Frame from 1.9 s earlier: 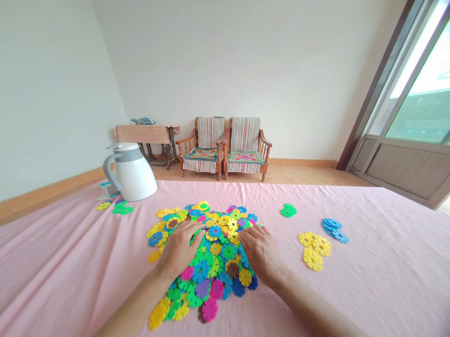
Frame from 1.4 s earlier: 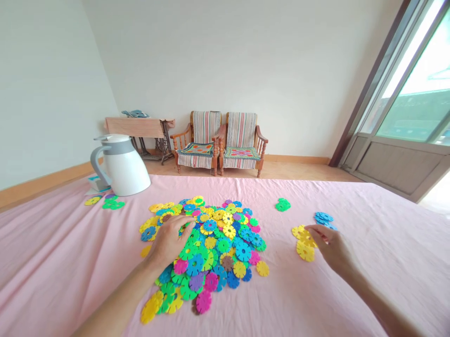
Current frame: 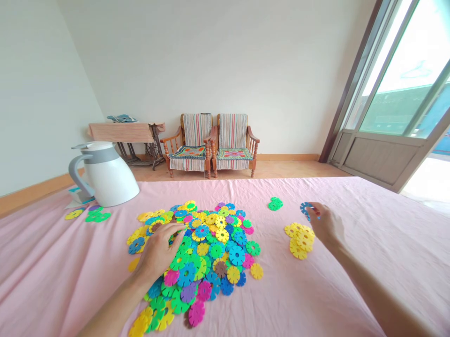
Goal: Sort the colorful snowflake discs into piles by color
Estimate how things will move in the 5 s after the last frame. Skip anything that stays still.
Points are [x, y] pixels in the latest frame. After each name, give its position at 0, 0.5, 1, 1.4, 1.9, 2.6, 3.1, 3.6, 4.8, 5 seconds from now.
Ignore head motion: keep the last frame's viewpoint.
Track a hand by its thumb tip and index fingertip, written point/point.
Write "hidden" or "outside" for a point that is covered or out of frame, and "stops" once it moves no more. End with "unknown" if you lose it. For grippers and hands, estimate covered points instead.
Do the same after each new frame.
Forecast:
blue snowflake disc: hidden hidden hidden [241, 236] [288, 209] [323, 218] stops
small blue snowflake disc: hidden hidden hidden hidden hidden hidden hidden [249, 231] [234, 195] [235, 196]
right hand: [308, 208]/[305, 207] [315, 211]/[312, 206] [244, 241]/[238, 235] [245, 241]/[240, 243] [293, 210]/[290, 213] [263, 230]/[257, 229] [239, 267]/[231, 261] [255, 232]/[250, 239] [236, 194]/[239, 193] [236, 194]/[239, 192]

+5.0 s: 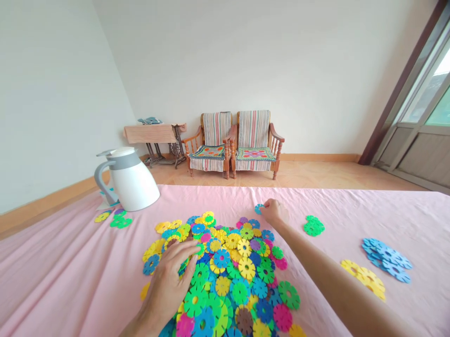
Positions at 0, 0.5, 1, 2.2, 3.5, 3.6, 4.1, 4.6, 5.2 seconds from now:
small blue snowflake disc: hidden hidden hidden [269, 214] [264, 207] [263, 206] [261, 211] stops
left hand: [198, 258]/[202, 251] [199, 259]/[203, 252] [199, 258]/[203, 251] [200, 258]/[203, 251] [197, 257]/[201, 251] [197, 257]/[201, 251] [199, 258]/[203, 251] [220, 308]/[228, 303] outside/[263, 333]
right hand: [261, 206]/[264, 204] [242, 237]/[238, 239] [262, 295]/[247, 287] [278, 212]/[280, 206] unknown

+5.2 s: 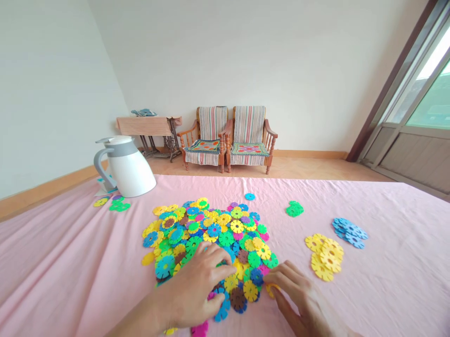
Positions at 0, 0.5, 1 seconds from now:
left hand: [224, 291]/[242, 281] [187, 259]/[195, 249] [208, 300]/[207, 240]

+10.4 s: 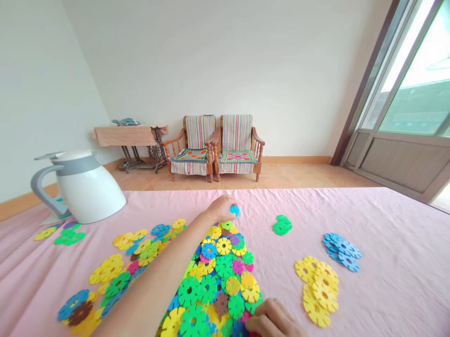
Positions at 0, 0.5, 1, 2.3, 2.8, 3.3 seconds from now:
left hand: [232, 215]/[236, 211] [233, 216]/[238, 209] [195, 268]/[203, 267] [234, 214]/[237, 212] [233, 218]/[240, 208] [216, 260]/[224, 253]

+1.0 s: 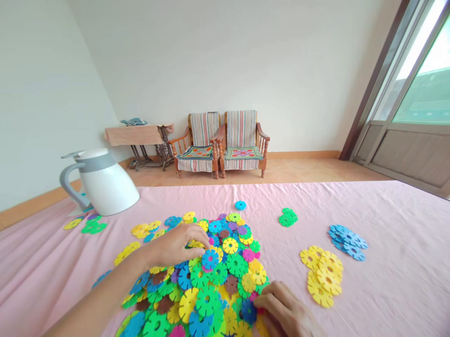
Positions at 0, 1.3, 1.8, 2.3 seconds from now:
left hand: [206, 253]/[213, 253] [240, 207]/[243, 205] [239, 211]/[246, 201] [225, 247]/[232, 241]

